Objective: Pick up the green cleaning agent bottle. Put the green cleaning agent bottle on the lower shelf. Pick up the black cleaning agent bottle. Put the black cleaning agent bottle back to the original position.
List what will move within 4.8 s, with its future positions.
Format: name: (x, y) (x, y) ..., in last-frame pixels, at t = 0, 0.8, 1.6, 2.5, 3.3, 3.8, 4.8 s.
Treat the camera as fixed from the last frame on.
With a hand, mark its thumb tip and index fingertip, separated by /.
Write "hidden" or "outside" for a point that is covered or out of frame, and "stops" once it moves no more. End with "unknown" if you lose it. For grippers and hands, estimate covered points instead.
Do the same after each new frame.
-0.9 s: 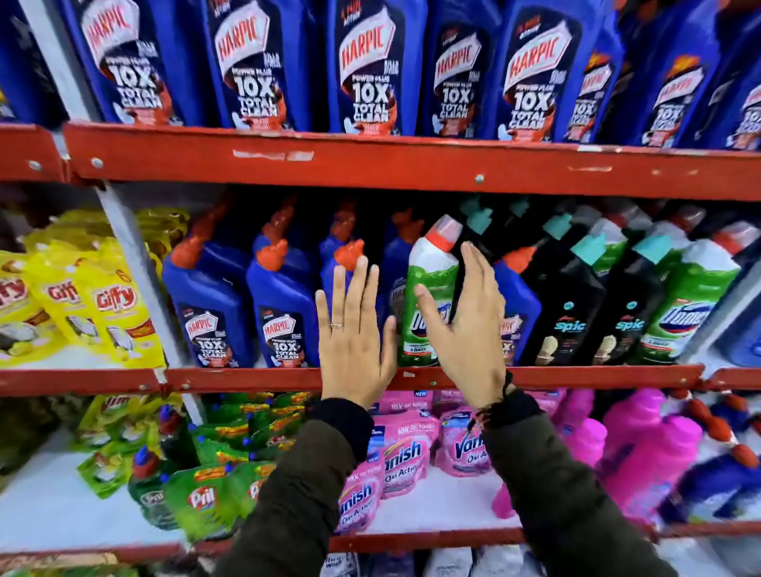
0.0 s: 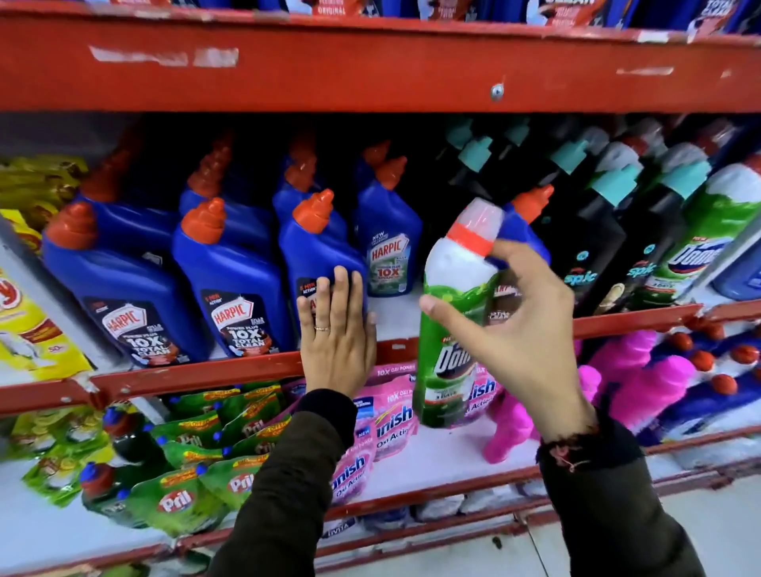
green Domex bottle with white top: (454, 321) (417, 436) (418, 442) stops
blue Harpic bottle with orange cap: (516, 252) (516, 252) (473, 259) (414, 271) stops
black Spic bottle with teal cap: (644, 247) (644, 247) (644, 247) (644, 247) (681, 239) (508, 255) (489, 261)
right hand: (428, 293)/(467, 245) (397, 445)/(429, 374) (449, 243)/(493, 217) (559, 173)/(634, 145) (674, 195)/(746, 188) (496, 203)/(552, 195) (396, 400)/(442, 377)

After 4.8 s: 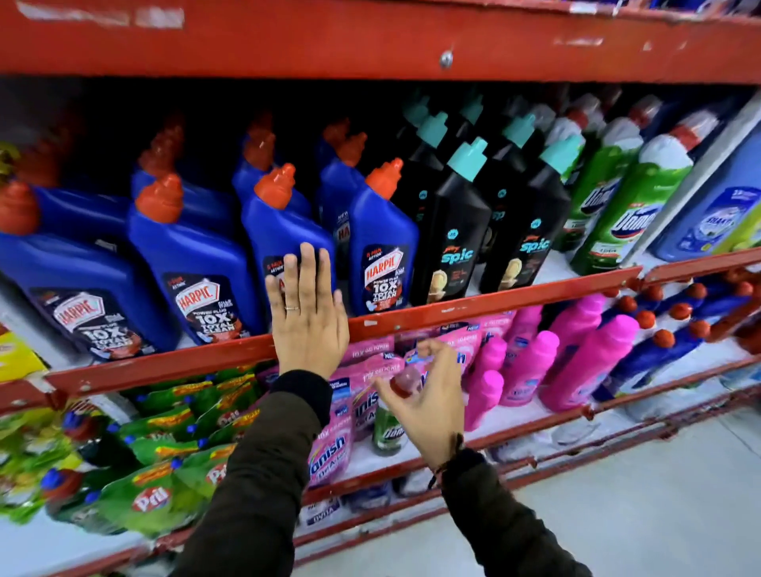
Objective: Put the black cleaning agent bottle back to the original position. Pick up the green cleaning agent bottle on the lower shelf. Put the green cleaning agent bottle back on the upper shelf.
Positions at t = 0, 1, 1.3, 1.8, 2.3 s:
green Domex bottle with white top: (392, 414) (648, 203) (615, 200) (596, 205) (588, 207)
right hand: (372, 375)/(415, 350) (673, 136)/outside (632, 133)/(722, 112) (604, 150)/(670, 139) (590, 162)/(668, 122)

